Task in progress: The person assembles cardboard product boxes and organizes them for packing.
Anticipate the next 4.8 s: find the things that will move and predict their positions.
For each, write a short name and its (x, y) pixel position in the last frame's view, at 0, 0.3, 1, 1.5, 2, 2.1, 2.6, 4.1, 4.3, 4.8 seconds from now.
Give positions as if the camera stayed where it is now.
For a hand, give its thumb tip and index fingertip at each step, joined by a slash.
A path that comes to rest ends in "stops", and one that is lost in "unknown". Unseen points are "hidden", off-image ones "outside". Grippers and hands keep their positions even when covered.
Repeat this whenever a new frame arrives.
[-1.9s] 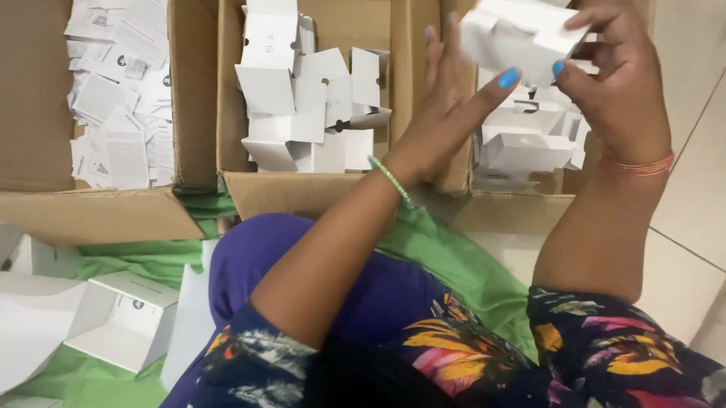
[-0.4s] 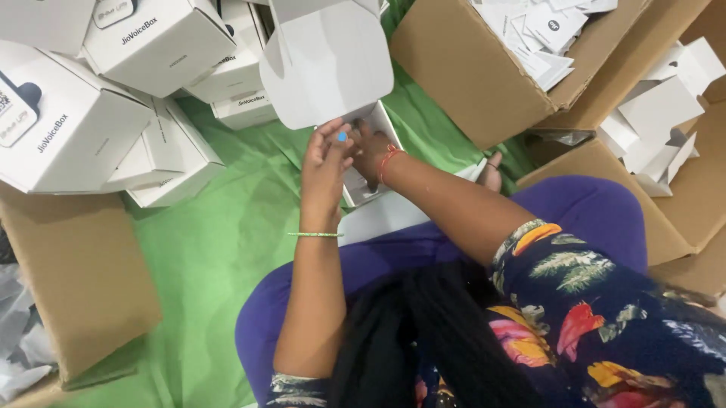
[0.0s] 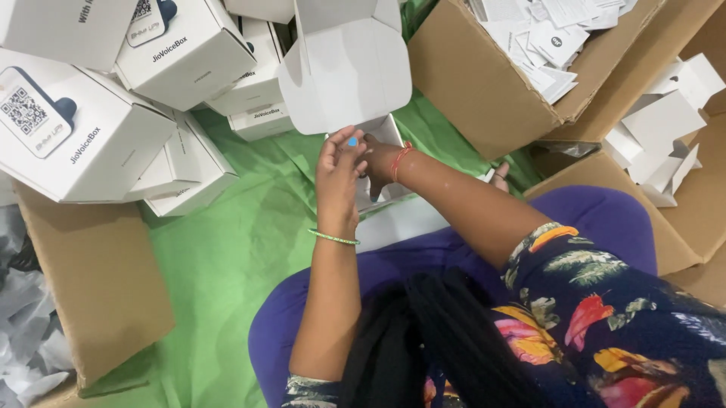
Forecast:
white JioVoiceBox product box: (369, 159) (369, 159) (369, 159) (369, 159) (369, 159) (369, 159) (369, 159) (369, 159) (369, 159) (394, 161)
white Jio leaflet bundle with small label: hidden hidden (370, 161) (373, 154) (352, 140) (337, 139) (330, 138) (515, 26) (562, 46) (562, 46)
left hand: (354, 144)/(352, 129) (349, 140)/(349, 129) (366, 148)/(348, 132) (364, 154)/(362, 140) (342, 151)/(341, 135) (329, 149)/(326, 135) (319, 151)/(315, 136) outside (495, 59)/(490, 23) (326, 142)/(289, 125)
right hand: (378, 199)/(362, 178) (380, 188)/(348, 161) (383, 185)/(368, 155) (401, 130)/(389, 103) (389, 123)/(373, 109) (380, 142)/(371, 127) (361, 189)/(345, 156) (556, 22)/outside (509, 30)/outside (403, 111)/(398, 87)

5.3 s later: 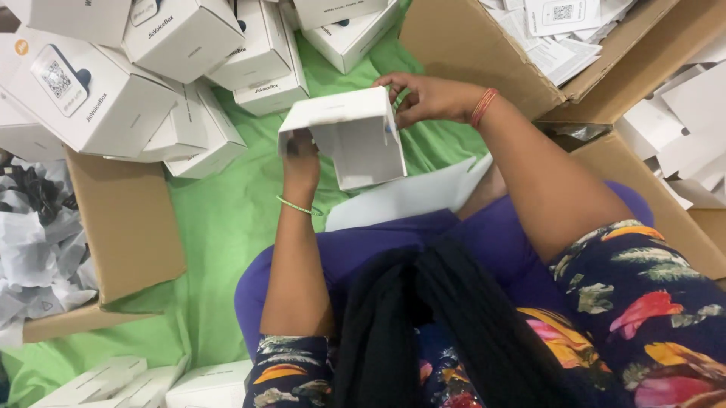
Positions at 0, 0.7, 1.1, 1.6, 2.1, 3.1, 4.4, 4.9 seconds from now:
white JioVoiceBox product box: (354, 138) (364, 146) (362, 158) (370, 146) (353, 116) (364, 119) outside hidden
white JioVoiceBox product box: hidden hidden hidden hidden hidden hidden (269, 148) (308, 121)
left hand: (302, 125)/(314, 127) (306, 159)/(304, 131) (347, 169)/(325, 148) (349, 159)/(328, 140) (318, 128)/(324, 134) (327, 138)/(323, 119) (288, 164)/(261, 118) (314, 149)/(292, 97)
right hand: (391, 121)/(372, 85) (405, 117)/(384, 104) (396, 157)/(374, 112) (396, 144)/(381, 98) (400, 105)/(381, 86) (408, 117)/(381, 82) (367, 45)/outside unknown

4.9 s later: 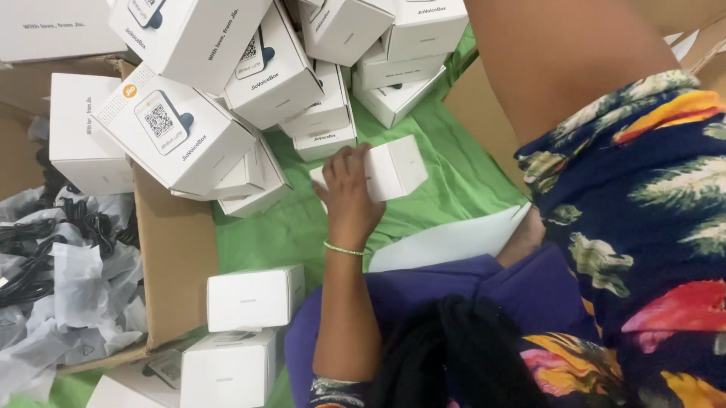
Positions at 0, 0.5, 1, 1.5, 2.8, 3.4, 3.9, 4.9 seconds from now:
white JioVoiceBox product box: (372, 172) (436, 182) (442, 188) (414, 182) (412, 178) (421, 174) (427, 181) (408, 192)
left hand: (372, 199)/(362, 149) (415, 203)/(427, 158) (420, 210)/(424, 170) (411, 236)/(383, 169) (412, 222)/(391, 158) (403, 221)/(389, 160) (386, 225)/(384, 180) (340, 147)/(334, 148)

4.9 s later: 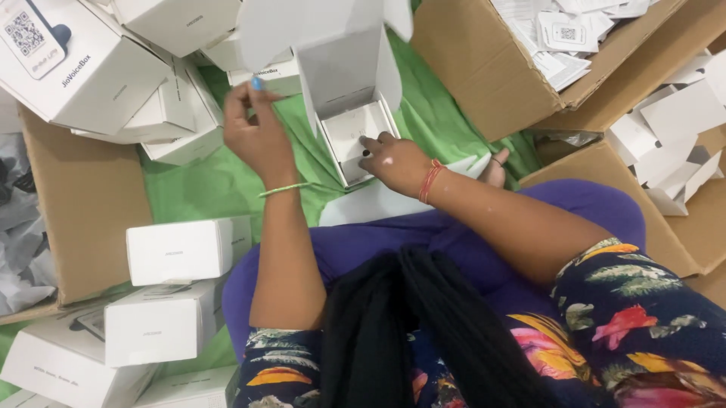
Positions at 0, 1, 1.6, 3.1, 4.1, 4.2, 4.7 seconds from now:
white folded cardboard insert tray: hidden hidden (409, 122) outside outside outside hidden
white cardboard insert cover with flaps: (352, 134) (361, 136) (411, 60) (693, 90) stops
left hand: (273, 83)/(268, 85) (350, 120)/(333, 106) (358, 134)/(363, 68) (708, 116)/(711, 115) (548, 77)/(553, 76) (477, 83)/(488, 79) (335, 133)/(332, 121)
right hand: (375, 171)/(364, 163) (386, 162)/(360, 114) (401, 138)/(415, 61) outside (590, 135)/(632, 79) (499, 143)/(509, 88) (377, 163)/(358, 142)

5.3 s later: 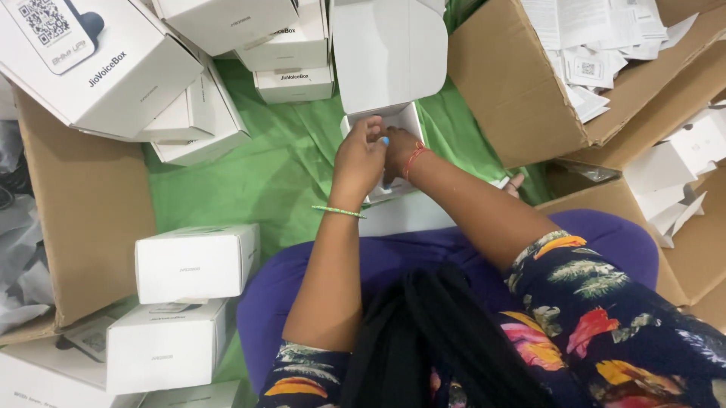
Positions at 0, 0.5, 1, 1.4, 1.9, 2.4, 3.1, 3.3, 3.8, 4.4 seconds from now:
white JioVoiceBox product box: (381, 150) (381, 150) (381, 150) (381, 150) (381, 150) (381, 150) (376, 142) (385, 139) (381, 171) (388, 132)
white Jio leaflet bundle: hidden hidden (413, 160) (428, 115) (617, 22) hidden hidden hidden hidden hidden
left hand: (383, 140)/(377, 120) (384, 140)/(375, 118) (413, 138)/(410, 133) (409, 123)/(400, 83) (555, 93)/(562, 31) (322, 113)/(281, 75) (306, 108)/(310, 74) (298, 109)/(340, 118) (355, 163)/(344, 150) (349, 127)/(352, 120)
right hand: (390, 187)/(374, 147) (390, 183)/(377, 153) (430, 151)/(429, 106) (454, 108)/(451, 79) (604, 43)/(602, 41) (438, 77)/(446, 33) (481, 75)/(420, 59) (455, 90)/(412, 93) (421, 144)/(413, 115) (436, 123)/(423, 102)

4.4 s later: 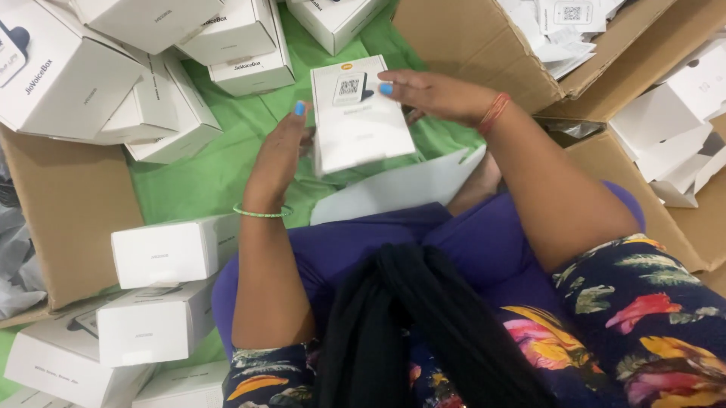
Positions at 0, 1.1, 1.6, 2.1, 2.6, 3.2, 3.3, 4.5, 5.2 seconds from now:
white JioVoiceBox product box: (358, 116) (352, 109) (354, 116) outside hidden hidden hidden hidden hidden
white JioVoiceBox product box: (172, 250) (172, 250) (172, 250) (172, 250) (172, 250) (145, 228) (157, 204) (325, 100) (321, 95)
left hand: (306, 117)/(315, 110) (311, 132)/(294, 89) (342, 143)/(319, 94) (369, 0)/outside (265, 56)/outside (177, 213)/(109, 209) (184, 190)/(114, 182) (293, 119)/(287, 109) (333, 139)/(289, 82)
right hand: (388, 97)/(380, 79) (397, 124)/(369, 71) (378, 148)/(355, 87) unknown

